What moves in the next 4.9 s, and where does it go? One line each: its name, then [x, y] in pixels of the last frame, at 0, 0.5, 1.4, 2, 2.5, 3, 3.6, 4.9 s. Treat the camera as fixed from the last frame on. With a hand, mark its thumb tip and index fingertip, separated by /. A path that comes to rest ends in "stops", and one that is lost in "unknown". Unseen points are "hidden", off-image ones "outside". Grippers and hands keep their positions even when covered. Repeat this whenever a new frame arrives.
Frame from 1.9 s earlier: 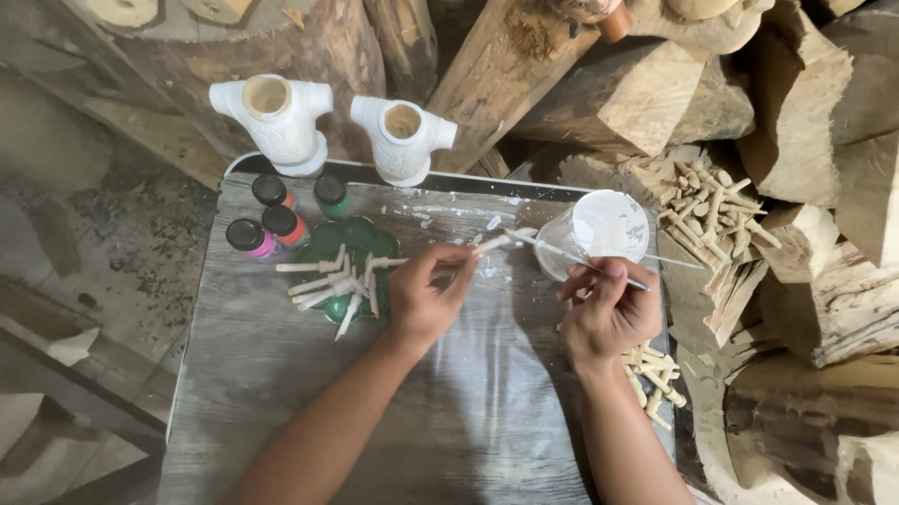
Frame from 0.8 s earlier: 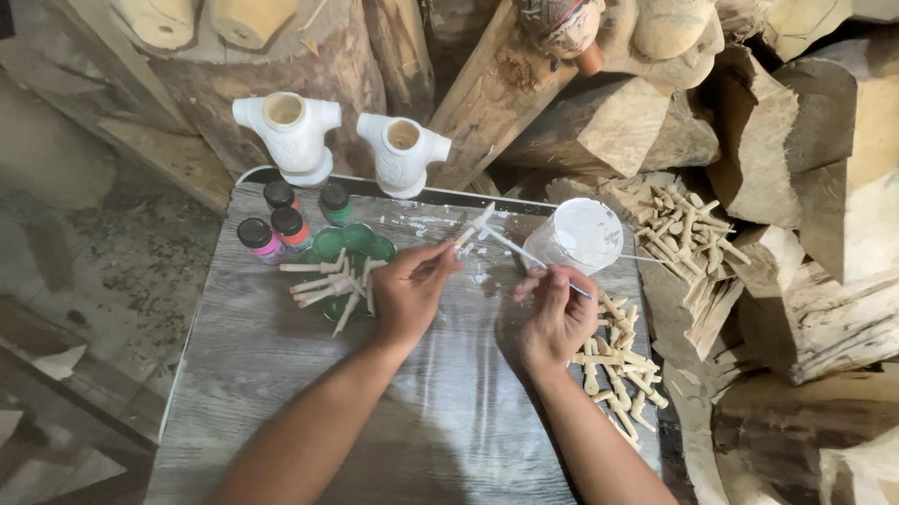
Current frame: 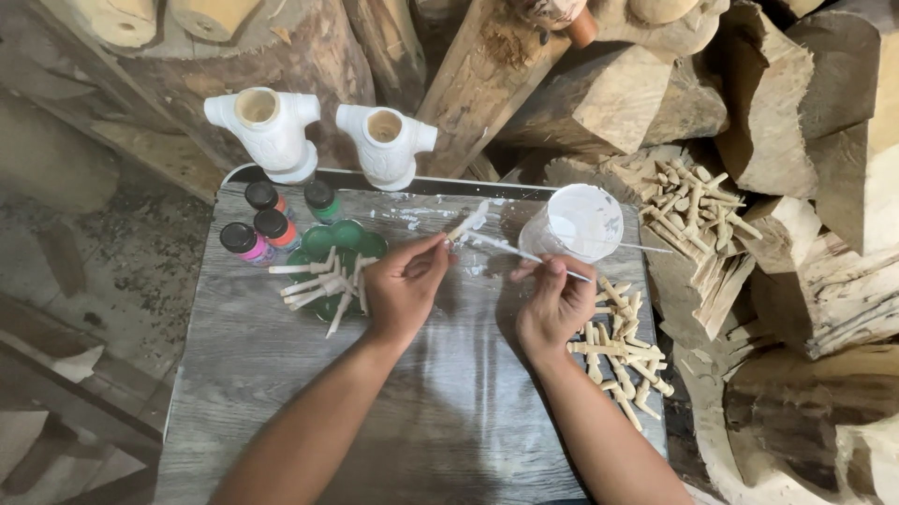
thin white paintbrush: [527, 255] [525, 263] [536, 255] [534, 256] [532, 262] [522, 270] [521, 274] [532, 266]
right hand: [563, 263]/[549, 260] [556, 273]/[542, 270] [568, 264]/[555, 261] [566, 267]/[554, 263] [562, 270]/[552, 268] [549, 279]/[539, 278] [548, 284]/[541, 283] [563, 276]/[552, 273]

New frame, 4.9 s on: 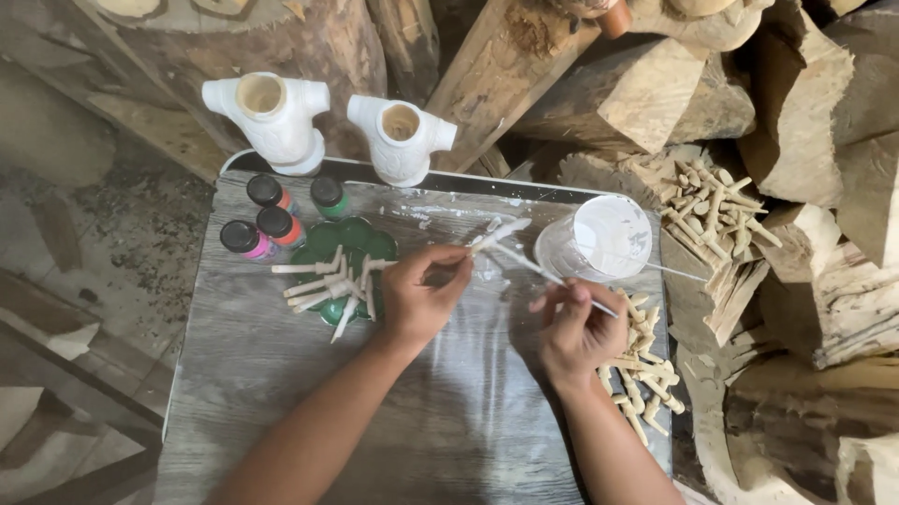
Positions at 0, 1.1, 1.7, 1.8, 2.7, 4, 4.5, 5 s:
right hand: [587, 292]/[574, 286] [587, 306]/[571, 303] [595, 302]/[575, 300] [584, 305]/[568, 304] [583, 294]/[571, 293] [597, 288]/[581, 283] [579, 299]/[566, 298] [593, 306]/[580, 299]

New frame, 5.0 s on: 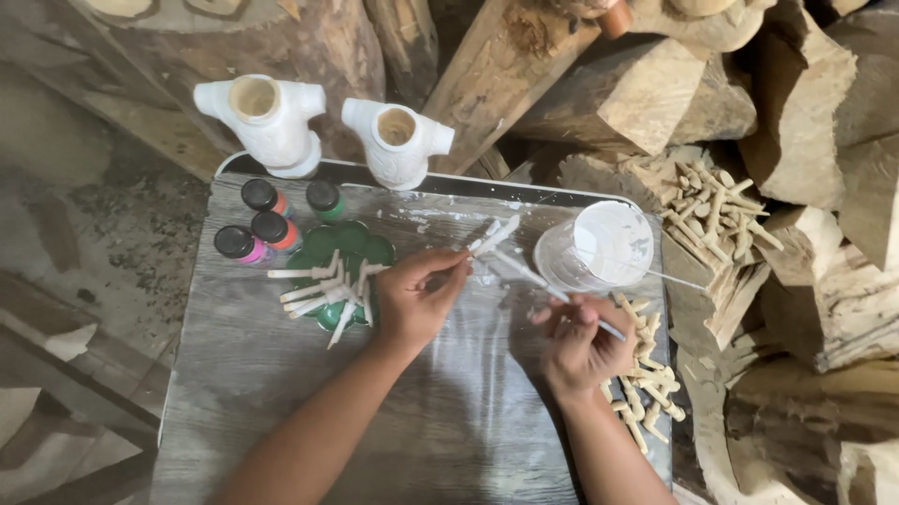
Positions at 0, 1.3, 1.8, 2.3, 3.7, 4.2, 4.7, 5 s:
right hand: [592, 313]/[578, 305] [587, 296]/[571, 291] [577, 308]/[567, 303] [594, 301]/[579, 293] [588, 297]/[574, 293] [580, 303]/[567, 301] [602, 295]/[585, 289] [579, 315]/[565, 311]

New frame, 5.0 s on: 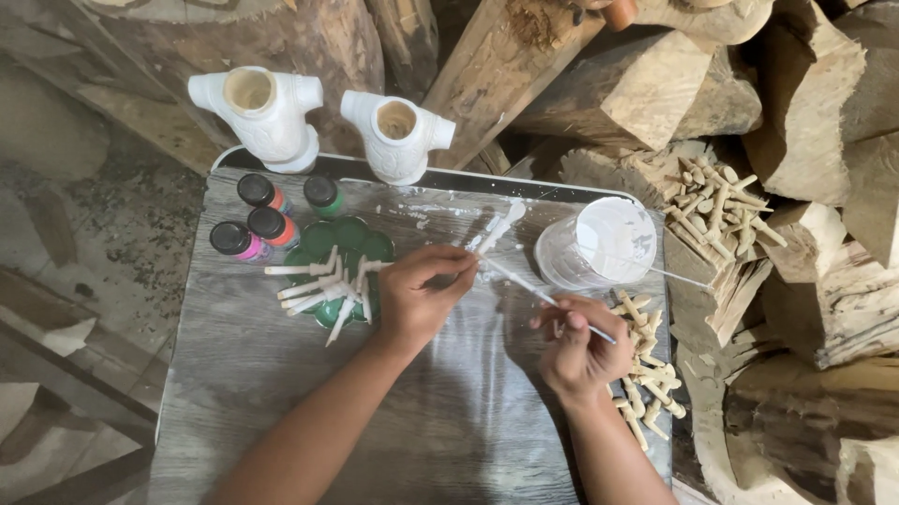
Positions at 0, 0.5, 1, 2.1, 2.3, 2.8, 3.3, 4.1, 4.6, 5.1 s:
thin white paintbrush: [548, 299] [549, 296] [557, 284] [556, 288] [564, 281] [550, 292] [561, 287] [562, 281] [551, 290] [558, 285]
right hand: [581, 313]/[567, 307] [577, 309]/[564, 304] [587, 295]/[572, 292] [591, 301]/[575, 298] [597, 295]/[582, 291] [579, 303]/[565, 302] [597, 302]/[580, 297] [595, 297]/[577, 292] [580, 303]/[565, 299] [590, 303]/[575, 298]

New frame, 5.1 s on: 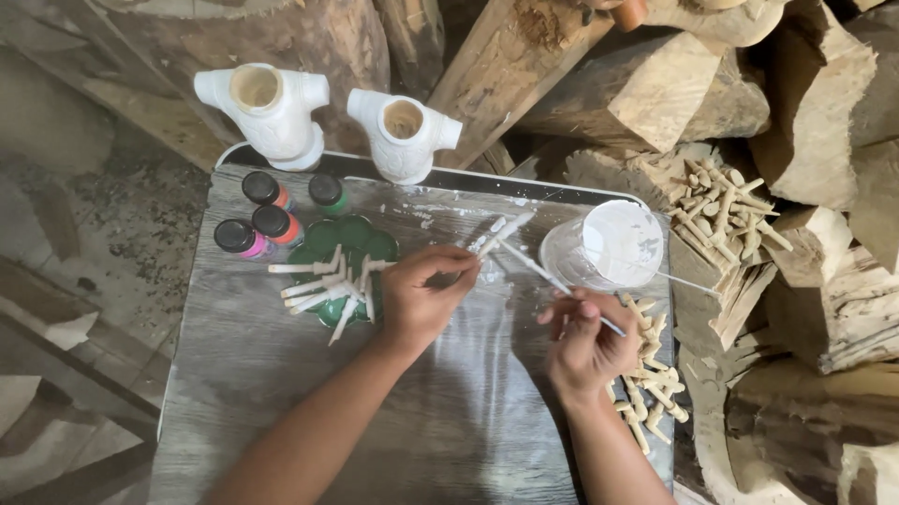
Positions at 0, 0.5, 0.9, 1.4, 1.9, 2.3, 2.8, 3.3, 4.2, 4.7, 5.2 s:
thin white paintbrush: [562, 288] [571, 284] [568, 287] [681, 307] [629, 267] [632, 263] [632, 263] [675, 269] [588, 287] [575, 278] [575, 279]
right hand: [594, 306]/[579, 301] [605, 305]/[589, 298] [599, 306]/[585, 301] [717, 348]/[707, 348] [646, 268]/[641, 273] [652, 262]/[645, 262] [648, 258]/[636, 257] [721, 278]/[695, 276] [636, 303]/[615, 300] [622, 290]/[601, 288] [617, 285]/[596, 285]

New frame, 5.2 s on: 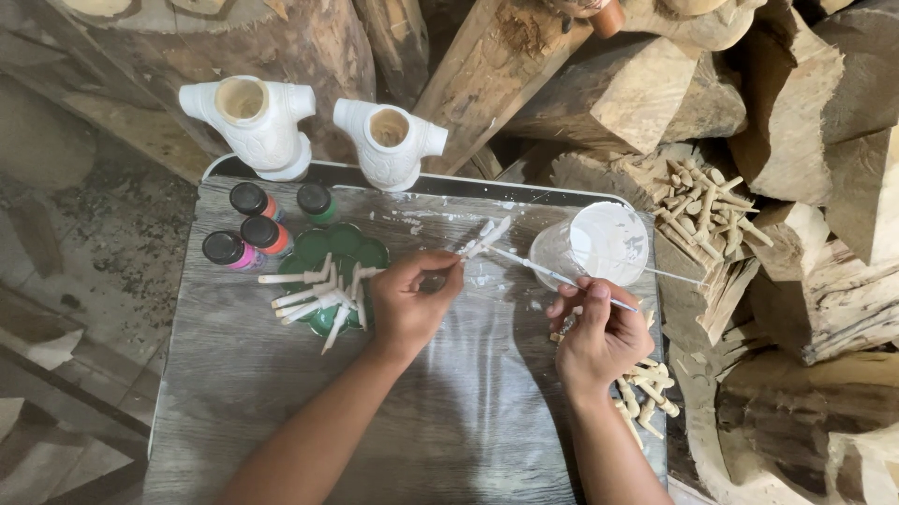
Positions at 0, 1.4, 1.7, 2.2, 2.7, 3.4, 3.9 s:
thin white paintbrush: [563, 279] [546, 284] [542, 288] [555, 277] [547, 291] [540, 290] [555, 279]
right hand: [603, 284]/[584, 285] [574, 290]/[561, 288] [578, 298]/[563, 295] [589, 290]/[571, 288] [582, 307]/[566, 304] [571, 303]/[557, 302] [589, 296]/[574, 293]

